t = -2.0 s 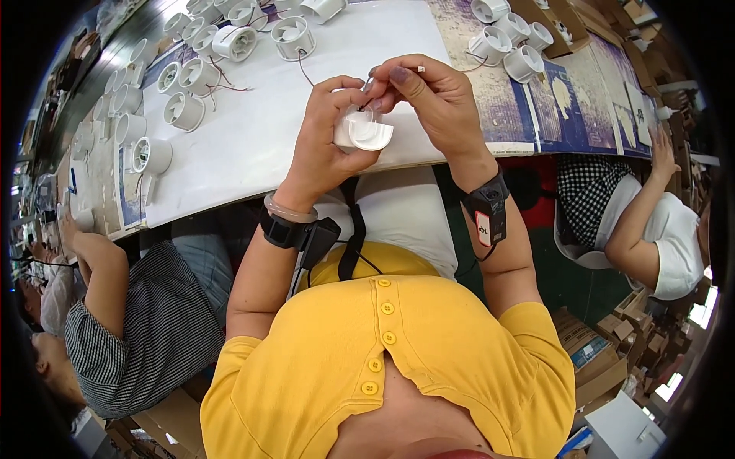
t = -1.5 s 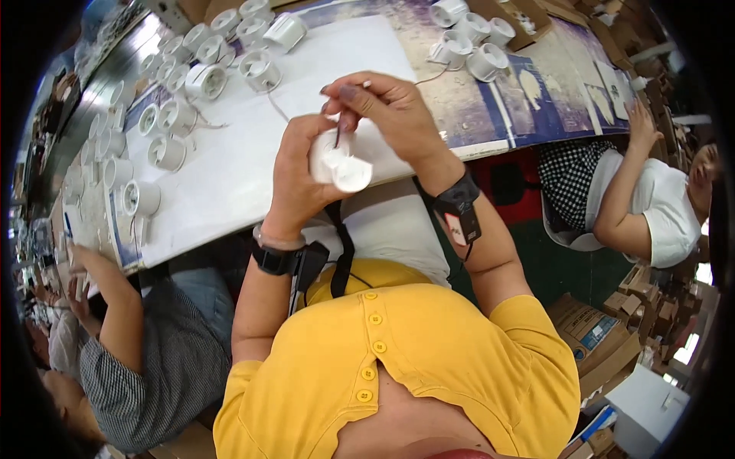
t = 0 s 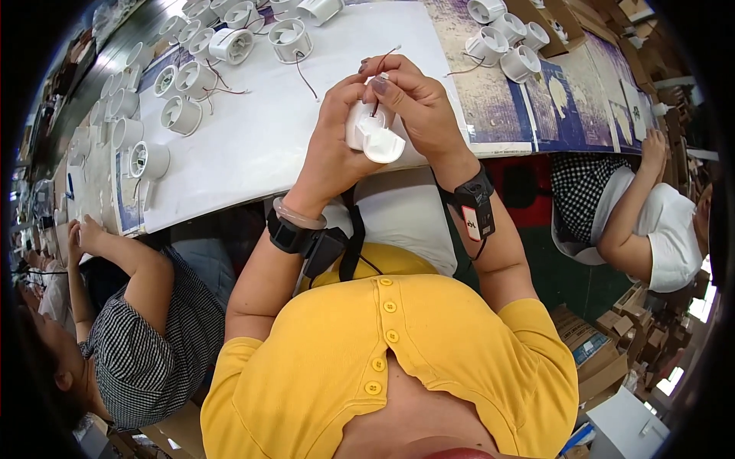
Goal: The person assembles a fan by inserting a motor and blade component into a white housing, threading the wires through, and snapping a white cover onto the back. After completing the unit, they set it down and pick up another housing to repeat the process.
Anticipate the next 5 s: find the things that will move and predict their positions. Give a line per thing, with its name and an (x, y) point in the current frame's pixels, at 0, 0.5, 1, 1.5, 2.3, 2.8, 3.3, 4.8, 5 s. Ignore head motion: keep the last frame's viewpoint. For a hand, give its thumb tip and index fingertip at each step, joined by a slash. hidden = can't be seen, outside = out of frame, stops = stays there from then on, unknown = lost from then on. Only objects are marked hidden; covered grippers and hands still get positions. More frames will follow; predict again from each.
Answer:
white fan housing with wires: (371, 127) (363, 123) (366, 129) (359, 130) (361, 126) (355, 124) (364, 128) (338, 109) (330, 118)
left hand: (384, 140)/(366, 87) (388, 141)/(336, 71) (398, 149)/(332, 66) (389, 146)/(331, 65) (380, 133)/(346, 83) (381, 134)/(341, 83) (385, 138)/(352, 90) (336, 109)/(325, 76) (351, 109)/(324, 78)
right hand: (377, 84)/(363, 97) (382, 83)/(359, 89) (356, 88)/(338, 92) (349, 94)/(334, 96) (363, 90)/(354, 83) (375, 87)/(361, 75) (370, 55)/(351, 52) (363, 78)/(347, 74) (363, 85)/(342, 76)

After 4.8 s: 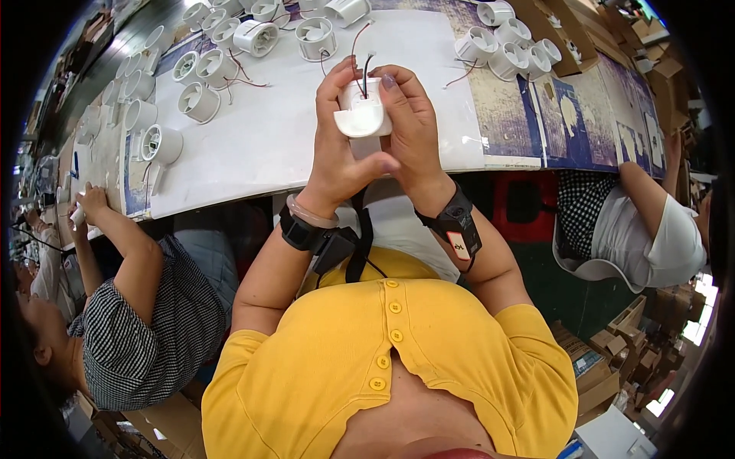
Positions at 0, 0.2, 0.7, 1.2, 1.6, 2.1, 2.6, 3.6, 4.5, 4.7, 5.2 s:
white fan housing with wires: (363, 110) (355, 118) (356, 116) (354, 112) (400, 99) (383, 110) (402, 86) (378, 102) (383, 94) (401, 86) (420, 95)
left hand: (364, 110)/(353, 76) (377, 111)/(351, 78) (368, 104)/(350, 73) (357, 101)/(342, 79) (398, 101)/(377, 64) (344, 87)/(359, 73) (399, 101)/(377, 64) (329, 78)/(367, 76) (349, 68)/(368, 67) (378, 72)/(385, 65) (380, 140)/(351, 90)
right hand: (390, 82)/(374, 77) (391, 89)/(370, 78) (395, 91)/(379, 76) (384, 104)/(375, 81) (428, 77)/(400, 64) (358, 134)/(387, 68) (424, 94)/(404, 54) (421, 78)/(385, 69) (376, 93)/(384, 62) (388, 91)/(399, 58) (431, 91)/(426, 71)

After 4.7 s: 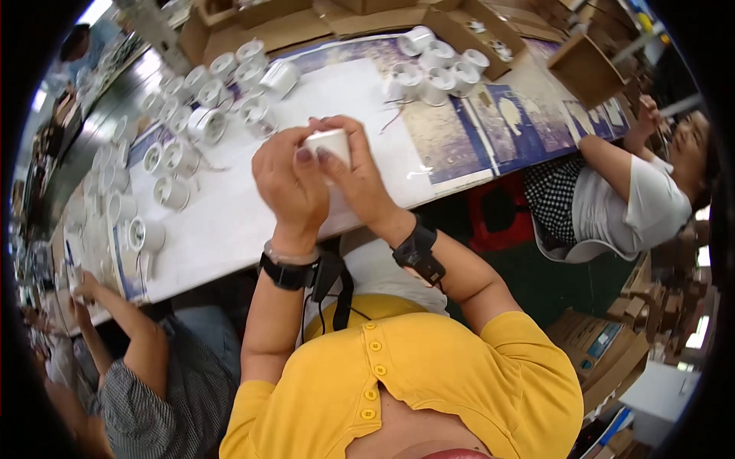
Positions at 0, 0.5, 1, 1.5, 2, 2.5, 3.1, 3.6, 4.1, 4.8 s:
white fan housing with wires: (328, 150) (353, 149) (304, 179) (311, 183) (311, 183) (311, 185) (313, 186) (314, 192) (314, 189) (308, 190)
left hand: (302, 146)/(310, 136) (322, 205)/(286, 167) (322, 185)/(292, 149) (332, 190)/(301, 150) (329, 187)/(299, 148) (323, 186)/(300, 148) (332, 189)/(294, 146) (338, 192)/(300, 147) (334, 192)/(307, 150) (326, 191)/(303, 153)
right hand: (320, 157)/(322, 123) (361, 143)/(354, 124) (325, 163)/(304, 142) (328, 160)/(311, 135) (328, 161)/(312, 136) (327, 160)/(311, 137) (327, 164)/(312, 141) (333, 164)/(315, 144) (331, 165)/(314, 145) (325, 163)/(309, 144)

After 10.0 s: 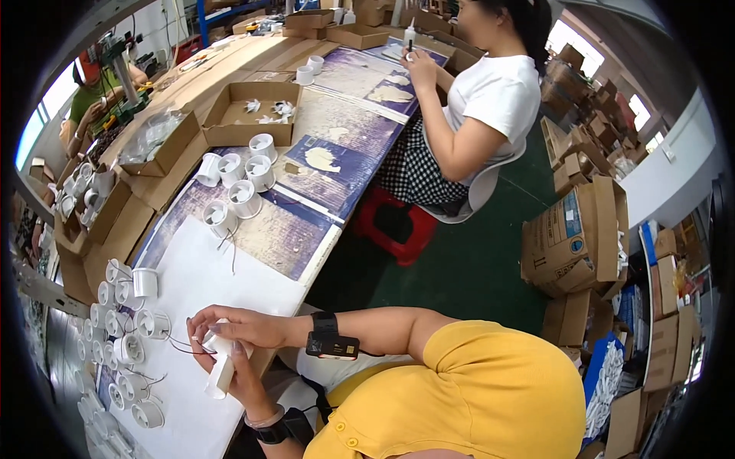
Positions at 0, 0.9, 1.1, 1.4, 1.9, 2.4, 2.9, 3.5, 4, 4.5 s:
white fan housing with wires: (222, 352) (238, 368) (233, 353) (221, 354) (229, 353) (225, 350) (224, 361) (240, 354) (243, 354) (250, 366)
left hand: (229, 342)/(198, 326) (237, 367)/(205, 337) (238, 346)/(205, 331) (224, 341)/(201, 329) (206, 371)/(191, 339) (200, 367)/(193, 340) (206, 370)/(194, 350) (211, 364)/(206, 344) (219, 364)/(207, 346) (227, 371)/(213, 355)
right hand: (213, 325)/(193, 321) (232, 325)/(208, 333) (237, 326)/(220, 324) (222, 324)/(214, 327) (218, 318)/(208, 327) (208, 322)/(200, 328) (215, 337)/(200, 335) (225, 326)/(214, 326) (232, 325)/(218, 329) (235, 333)/(224, 340)

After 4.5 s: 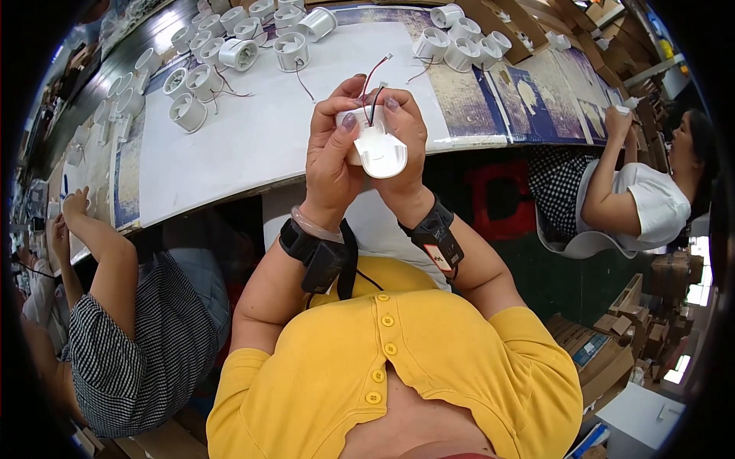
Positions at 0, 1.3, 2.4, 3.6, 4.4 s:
white fan housing with wires: (372, 140) (356, 142) (352, 147) (355, 155) (349, 129)
left hand: (351, 121)/(356, 98) (329, 120)/(344, 87) (320, 124)/(347, 109) (338, 131)/(342, 117) (322, 111)/(331, 94)
right hand: (394, 106)/(375, 101) (360, 103)/(354, 94) (359, 100)/(329, 110) (342, 111)/(322, 128) (373, 97)/(351, 95)

